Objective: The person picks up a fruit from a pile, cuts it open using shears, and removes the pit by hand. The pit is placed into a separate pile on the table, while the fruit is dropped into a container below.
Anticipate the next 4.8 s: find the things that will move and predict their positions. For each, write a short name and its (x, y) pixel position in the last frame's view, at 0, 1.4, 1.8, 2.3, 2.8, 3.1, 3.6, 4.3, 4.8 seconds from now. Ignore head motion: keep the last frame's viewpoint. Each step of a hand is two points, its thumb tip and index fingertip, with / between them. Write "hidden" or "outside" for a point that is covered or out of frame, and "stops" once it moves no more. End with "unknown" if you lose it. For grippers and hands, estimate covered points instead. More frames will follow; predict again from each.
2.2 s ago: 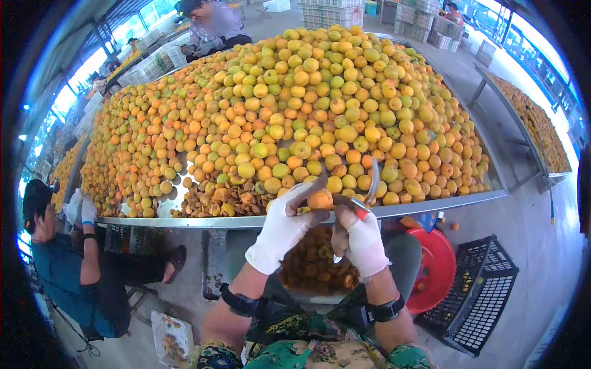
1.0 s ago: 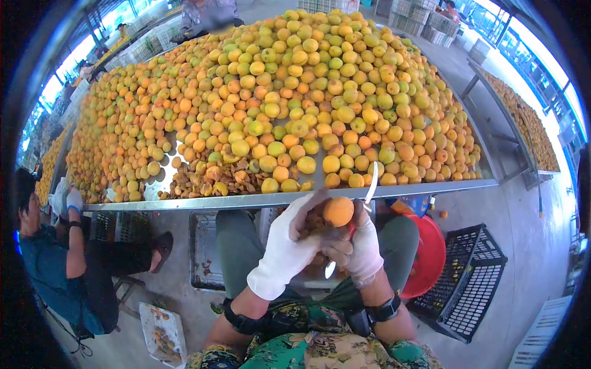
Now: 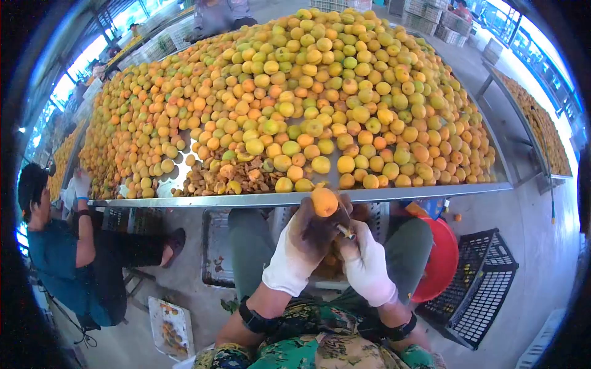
red-handled curved pitting knife: (343, 230) (355, 240) (363, 230) (361, 241) (372, 239) (438, 201) (422, 197) (412, 190) (433, 189)
orange apricot: (324, 201) (343, 228) (358, 218) (352, 224) (344, 229) (353, 232) (350, 234) (337, 208) (323, 219)
left hand: (312, 205)/(339, 200) (339, 227)/(349, 214) (356, 228)/(362, 209) (350, 228)/(357, 213) (352, 244)/(354, 225) (366, 257)/(366, 230) (366, 245)/(364, 226) (342, 211)/(350, 205) (321, 217)/(332, 214)
right hand: (340, 242)/(345, 224) (352, 247)/(353, 236) (361, 239)/(357, 232) (363, 247)/(358, 236) (370, 251)/(372, 238) (450, 199)/(424, 180) (424, 184)/(402, 177) (400, 176)/(391, 176) (424, 169)/(412, 172)

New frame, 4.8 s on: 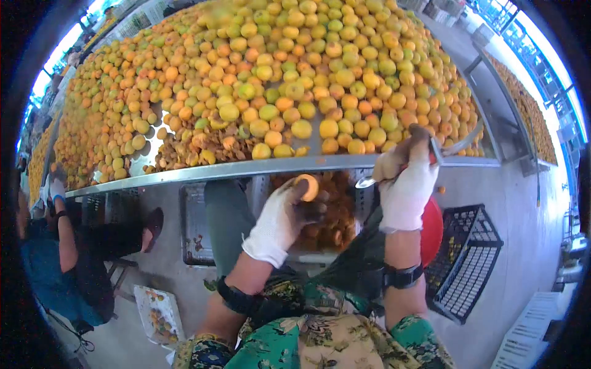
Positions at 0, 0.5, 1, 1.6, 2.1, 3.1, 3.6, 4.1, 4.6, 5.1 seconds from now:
red-handled curved pitting knife: (431, 155) (447, 174) (442, 173) (412, 172) (397, 190) (364, 169) (382, 174) (377, 182) (343, 202) (346, 202)
yellow-green apricot: (261, 152) (261, 152) (261, 152) (261, 152) (271, 152) (298, 152) (347, 172) (330, 166) (329, 170) (336, 173)
left hand: (304, 185)/(316, 182) (311, 209)/(311, 208) (321, 215)/(322, 209) (299, 160)/(296, 151) (269, 154)/(257, 147) (287, 168)/(296, 139) (338, 182)/(339, 148) (323, 170)/(344, 161) (305, 167)/(337, 162) (315, 171)/(346, 173)
right hand: (422, 133)/(408, 136) (440, 157)/(428, 167) (438, 164)/(426, 166) (401, 163)/(393, 170) (380, 186)/(376, 185) (335, 175)/(335, 154) (362, 180)/(346, 173) (379, 190)/(371, 171) (335, 212)/(342, 193) (339, 209)/(350, 191)

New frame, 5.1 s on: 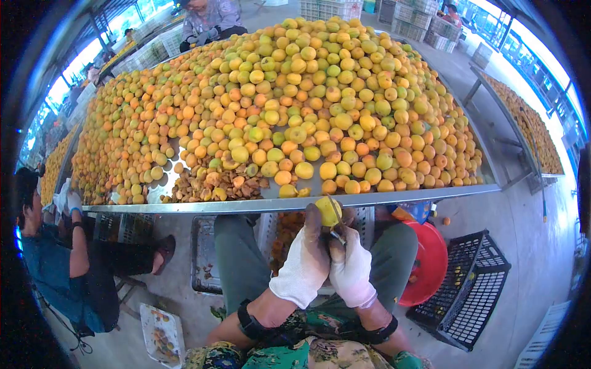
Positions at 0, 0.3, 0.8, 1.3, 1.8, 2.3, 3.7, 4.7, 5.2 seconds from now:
red-handled curved pitting knife: (337, 236) (342, 238) (349, 240) (354, 248) (360, 248) (355, 247) (429, 208) (409, 197) (427, 210)
yellow-green apricot: (327, 211) (335, 214) (340, 223) (343, 231) (351, 230) (348, 228) (344, 237) (353, 240) (355, 234)
left hand: (308, 210)/(337, 211) (316, 210)/(346, 211) (341, 225)/(342, 213) (341, 231)/(347, 219) (349, 234)/(360, 223) (350, 232)/(355, 220) (328, 224)/(349, 229) (343, 232)/(360, 228) (342, 224)/(362, 217)
right hand: (330, 242)/(340, 227) (334, 241)/(345, 229) (340, 247)/(344, 239) (350, 255)/(349, 242) (364, 252)/(357, 239) (353, 254)/(350, 241) (431, 199)/(415, 182) (428, 187)/(408, 179) (429, 191)/(414, 187)

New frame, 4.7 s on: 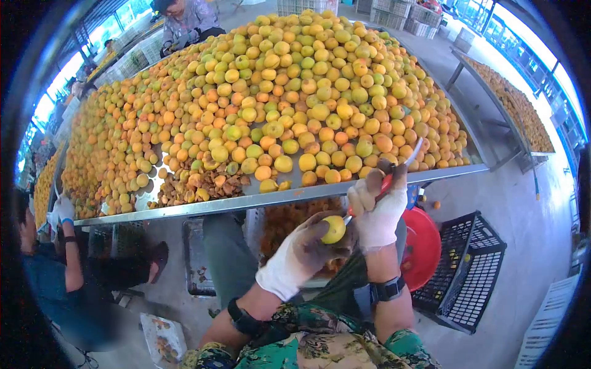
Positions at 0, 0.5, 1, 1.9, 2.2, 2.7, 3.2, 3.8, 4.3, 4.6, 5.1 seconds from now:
red-handled curved pitting knife: (388, 181) (408, 193) (388, 172) (379, 190) (362, 190) (349, 194) (380, 201) (385, 192) (365, 184) (324, 166) (310, 136)
yellow-green apricot: (332, 229) (336, 223) (323, 212) (303, 192) (301, 206) (303, 210) (314, 216) (319, 221) hidden hidden hidden
left hand: (321, 221)/(339, 216) (320, 214)/(342, 205) (313, 201)/(326, 189) (298, 184)/(308, 180) (290, 197)/(307, 194) (292, 203)/(306, 195) (299, 208)/(318, 202) (330, 226)/(322, 213) (319, 213)/(312, 201) (304, 191)/(301, 179) (284, 159)/(284, 159)
right hand: (407, 169)/(384, 163) (408, 174)/(393, 171) (377, 153)/(372, 176) (351, 174)/(347, 174) (341, 177)/(342, 175) (329, 178)/(328, 178) (367, 175)/(360, 172) (369, 169)/(361, 169) (339, 160)/(336, 162) (297, 151)/(303, 145) (284, 125)/(286, 124)

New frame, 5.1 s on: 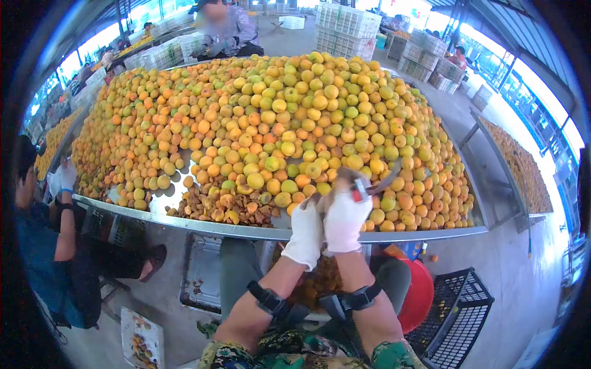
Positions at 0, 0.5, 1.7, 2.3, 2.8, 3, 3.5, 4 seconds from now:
red-handled curved pitting knife: (360, 192) (339, 180) (353, 233) (351, 278) (357, 256) (353, 253) (356, 261) (342, 265)
golden yellow apricot: (283, 199) (283, 199) (283, 199) (285, 199) (308, 213) (325, 237) (331, 251) (331, 244)
left hand: (324, 203)/(322, 202) (279, 204)/(286, 186) (327, 227)/(321, 225) (280, 209)/(283, 188) (307, 233)/(309, 200) (313, 254)/(325, 222) (333, 253)/(337, 243) (320, 243)/(340, 238)
right hand: (339, 177)/(341, 176) (322, 174)/(322, 176) (335, 227)/(338, 222) (336, 281)/(338, 272) (336, 259)/(338, 244) (332, 255)/(333, 238) (334, 267)/(343, 235) (336, 273)/(343, 259)

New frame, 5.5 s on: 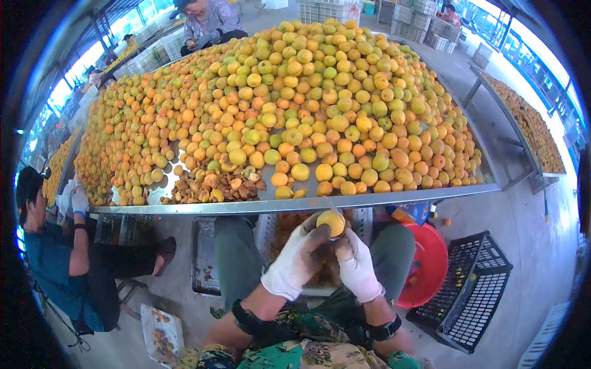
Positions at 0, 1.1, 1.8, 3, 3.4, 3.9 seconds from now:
red-handled curved pitting knife: (339, 239) (379, 231) (384, 204) (383, 199) (377, 205) (361, 199)
golden yellow apricot: (331, 223) (316, 232) (321, 233) (335, 243) (333, 242) (318, 214)
left hand: (325, 227)/(337, 216) (318, 239)/(328, 226) (315, 226)/(325, 225) (321, 226)/(341, 231) (342, 253)/(343, 230) (329, 217)/(322, 206)
right hand: (340, 243)/(336, 231) (379, 223)/(366, 215) (392, 192)/(365, 174) (401, 188)/(374, 181) (394, 189)/(373, 179) (343, 187)/(339, 187)

